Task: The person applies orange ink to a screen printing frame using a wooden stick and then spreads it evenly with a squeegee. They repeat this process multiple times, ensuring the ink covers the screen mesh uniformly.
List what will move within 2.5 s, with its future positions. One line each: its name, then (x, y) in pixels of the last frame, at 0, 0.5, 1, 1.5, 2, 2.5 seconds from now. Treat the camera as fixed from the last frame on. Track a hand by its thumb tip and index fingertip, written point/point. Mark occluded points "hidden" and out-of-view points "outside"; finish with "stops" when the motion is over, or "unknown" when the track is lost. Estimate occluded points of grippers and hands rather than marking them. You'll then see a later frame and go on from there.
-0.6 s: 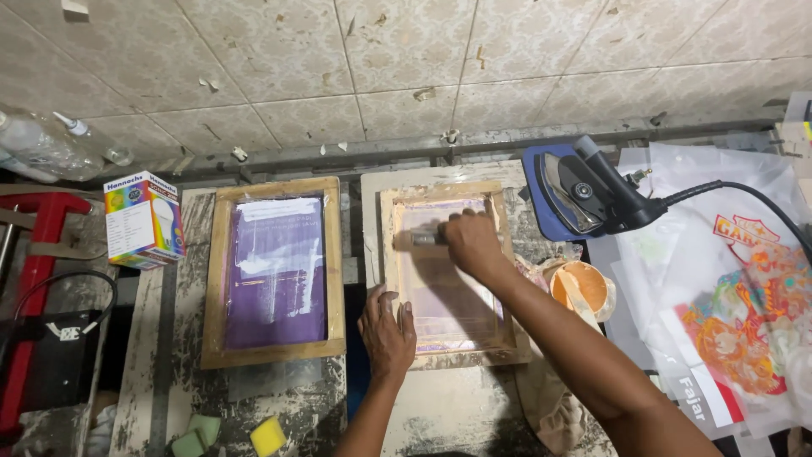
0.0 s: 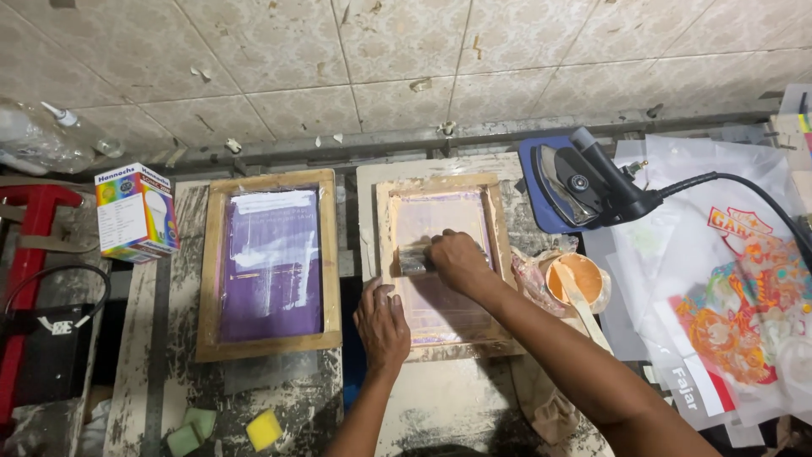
metal-handled squeegee: (424, 259) (427, 254) (483, 244) (492, 261) (498, 279) (505, 271)
left hand: (393, 295)/(395, 289) (399, 294)/(396, 289) (410, 308)/(403, 299) (429, 334)/(423, 346) (412, 377)/(402, 346) (409, 355)/(400, 333)
right hand: (452, 264)/(449, 264) (463, 269)/(461, 260) (483, 253)/(524, 237) (499, 260)/(503, 258) (509, 279)/(517, 272) (518, 267)/(524, 260)

